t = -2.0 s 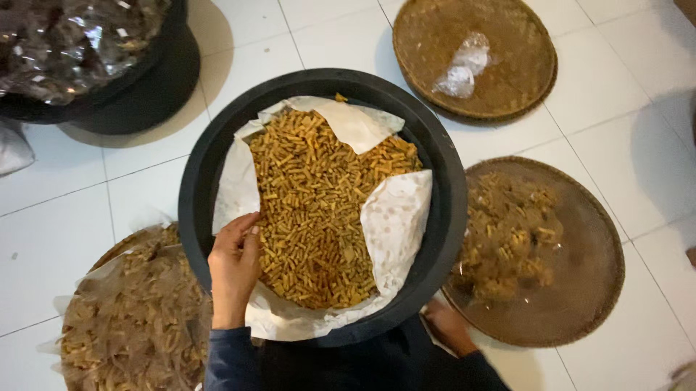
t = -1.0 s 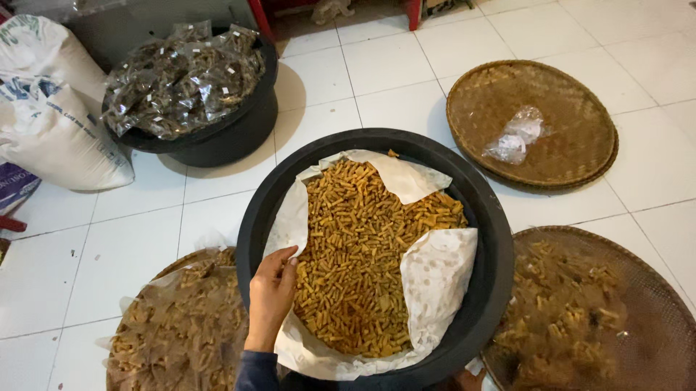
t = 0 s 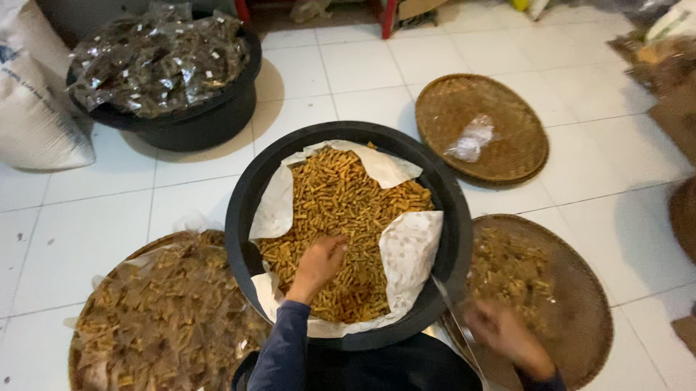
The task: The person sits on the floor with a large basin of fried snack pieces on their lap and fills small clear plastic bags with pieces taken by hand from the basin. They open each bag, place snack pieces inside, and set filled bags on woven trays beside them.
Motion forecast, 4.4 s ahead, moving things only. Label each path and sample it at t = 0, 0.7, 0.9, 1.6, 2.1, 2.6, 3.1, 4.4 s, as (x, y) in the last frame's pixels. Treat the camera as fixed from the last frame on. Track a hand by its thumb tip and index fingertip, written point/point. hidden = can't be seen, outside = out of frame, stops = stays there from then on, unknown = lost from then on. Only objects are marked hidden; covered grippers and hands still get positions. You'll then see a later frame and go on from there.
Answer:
small clear plastic bag: (452, 315) (379, 209) (374, 206) (335, 238) (329, 227) (333, 219) (325, 226) (310, 223)
left hand: (344, 246)/(344, 238) (356, 235)/(361, 229) (352, 234)/(358, 233) (355, 239)/(343, 242) (343, 245)/(345, 234) (345, 245)/(345, 233) (316, 235)/(318, 222) (297, 221)/(298, 206)
right hand: (470, 319)/(470, 318) (404, 201)/(404, 203) (400, 202)/(400, 205) (353, 239)/(349, 230) (362, 234)/(351, 231) (361, 251)/(355, 249) (354, 217)/(341, 211) (309, 264)/(311, 242)

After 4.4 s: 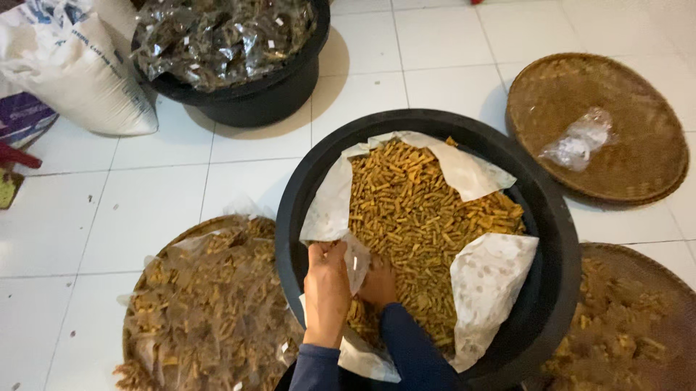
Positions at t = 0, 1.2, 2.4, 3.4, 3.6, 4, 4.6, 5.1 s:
small clear plastic bag: (353, 264) (396, 256) (373, 257) (370, 261) (374, 262) (388, 265) (388, 261) (355, 246)
handful of fried snack sticks: hidden hidden hidden (399, 294) (407, 275) (424, 249) hidden hidden
left hand: (339, 260)/(343, 241) (379, 254)/(379, 243) (354, 262)/(360, 233) (353, 262)/(359, 237) (356, 261)/(362, 236) (381, 268)/(380, 245) (375, 258)/(375, 234) (332, 246)/(327, 226)
right hand: (349, 286)/(354, 261) (443, 237)/(422, 234) (360, 302)/(364, 282) (403, 276)/(388, 273) (426, 259)/(407, 256) (448, 239)/(430, 228) (435, 232)/(421, 220) (357, 286)/(368, 258)

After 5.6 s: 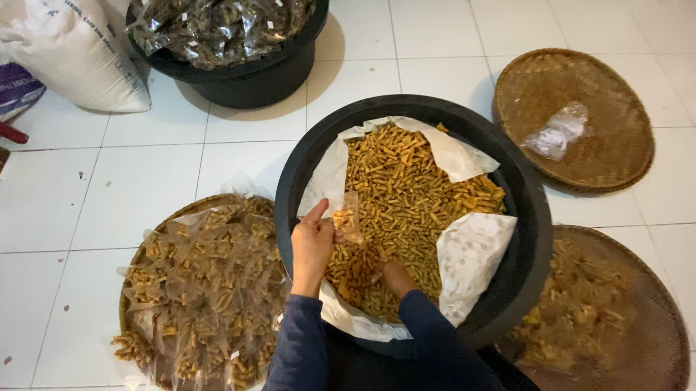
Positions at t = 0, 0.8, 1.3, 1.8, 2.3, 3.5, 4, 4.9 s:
small clear plastic bag: (346, 222) (400, 250) (401, 253) (571, 344) outside hidden hidden hidden
left hand: (330, 220)/(324, 202) (389, 240)/(393, 223) (394, 249)/(400, 231) (367, 233)/(370, 216) (370, 225)/(371, 210) (382, 223)/(379, 204) (408, 227)/(407, 210) (419, 249)/(425, 255)
right hand: (372, 266)/(368, 272) (394, 229)/(397, 223) (409, 265)/(408, 257) (637, 351)/(635, 343) outside (458, 353)/(468, 345) (468, 355)/(474, 350) (524, 280)/(520, 284)

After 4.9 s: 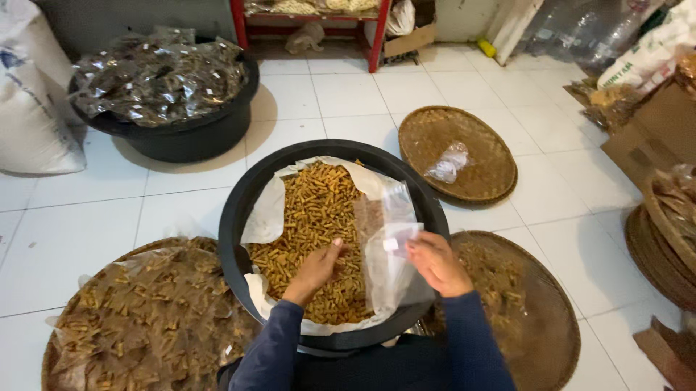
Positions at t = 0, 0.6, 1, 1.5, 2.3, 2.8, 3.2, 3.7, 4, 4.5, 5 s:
small clear plastic bag: (388, 241) (360, 225) (340, 226) (324, 265) (342, 259) (322, 242) (323, 246) (344, 229) (345, 237) (309, 240) (283, 233)
left hand: (339, 242)/(348, 252) (326, 244)/(334, 240) (322, 239)/(327, 241) (337, 258)/(327, 261) (350, 262)/(339, 266) (335, 247)/(333, 240) (338, 243)/(333, 243) (347, 258)/(345, 251) (337, 253)/(335, 247) (299, 232)/(297, 231) (268, 229)/(267, 225)
right hand: (409, 246)/(407, 249) (373, 224)/(370, 234) (358, 232)/(353, 236) (352, 252)/(349, 249) (355, 245)/(356, 232) (350, 246)/(346, 237) (348, 248)/(352, 242) (353, 243)/(357, 226) (342, 248)/(335, 233) (329, 252)/(326, 250) (349, 289)/(347, 281)

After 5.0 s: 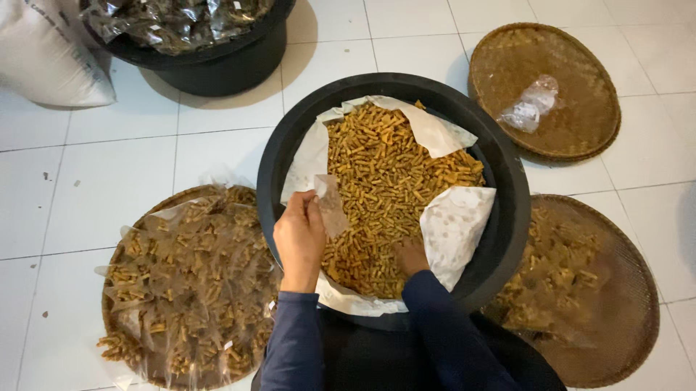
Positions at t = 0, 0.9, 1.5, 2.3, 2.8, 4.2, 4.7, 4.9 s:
small clear plastic bag: (329, 205) (304, 201) (317, 209) (335, 207) (342, 208) (384, 214) (374, 213) (366, 211)
left hand: (311, 200)/(310, 194) (284, 202)/(283, 200) (298, 201)/(296, 198) (318, 202)/(316, 198) (327, 202)/(325, 199) (374, 206)/(372, 210) (357, 201)/(356, 195) (348, 200)/(347, 190)
right hand: (396, 254)/(394, 244) (363, 236)/(361, 232) (383, 231)/(396, 216) (347, 265)/(356, 246) (345, 268)/(351, 254) (422, 193)/(401, 184) (424, 183)/(418, 184) (376, 230)/(386, 230)

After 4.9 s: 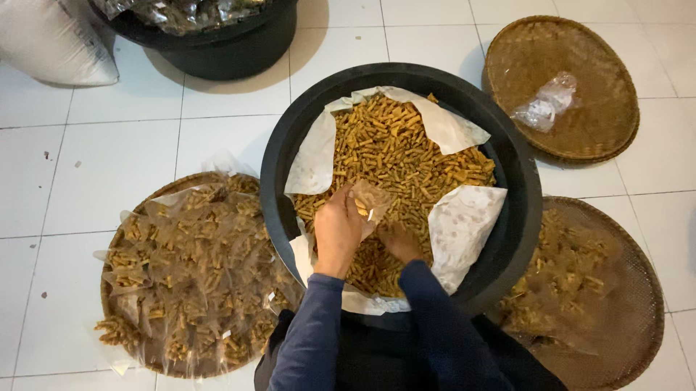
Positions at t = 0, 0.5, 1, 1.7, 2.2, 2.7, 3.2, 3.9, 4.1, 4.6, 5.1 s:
small clear plastic bag: (369, 207) (372, 209) (373, 216) (390, 228) (394, 222) (396, 217) (388, 225) (403, 228) (476, 251) (674, 360) (608, 327)
handful of fried snack sticks: hidden hidden (384, 253) (426, 191) (420, 195) (408, 204) hidden hidden hidden hidden hidden
left hand: (350, 195)/(350, 185) (353, 198)/(353, 186) (358, 199)/(360, 190) (386, 209)/(392, 188) (389, 208)/(393, 186) (388, 212)/(389, 187) (382, 205)/(381, 181) (378, 194)/(376, 171) (351, 185)/(351, 170) (363, 212)/(360, 196) (340, 217)/(336, 201)
right hand: (378, 226)/(387, 226) (357, 273)/(362, 247) (383, 226)/(378, 229) (454, 170)/(434, 167) (440, 177)/(425, 173) (445, 185)/(420, 169) (446, 181)/(427, 175) (429, 224)/(431, 219) (523, 247)/(526, 240) outside (639, 331)/(637, 340)

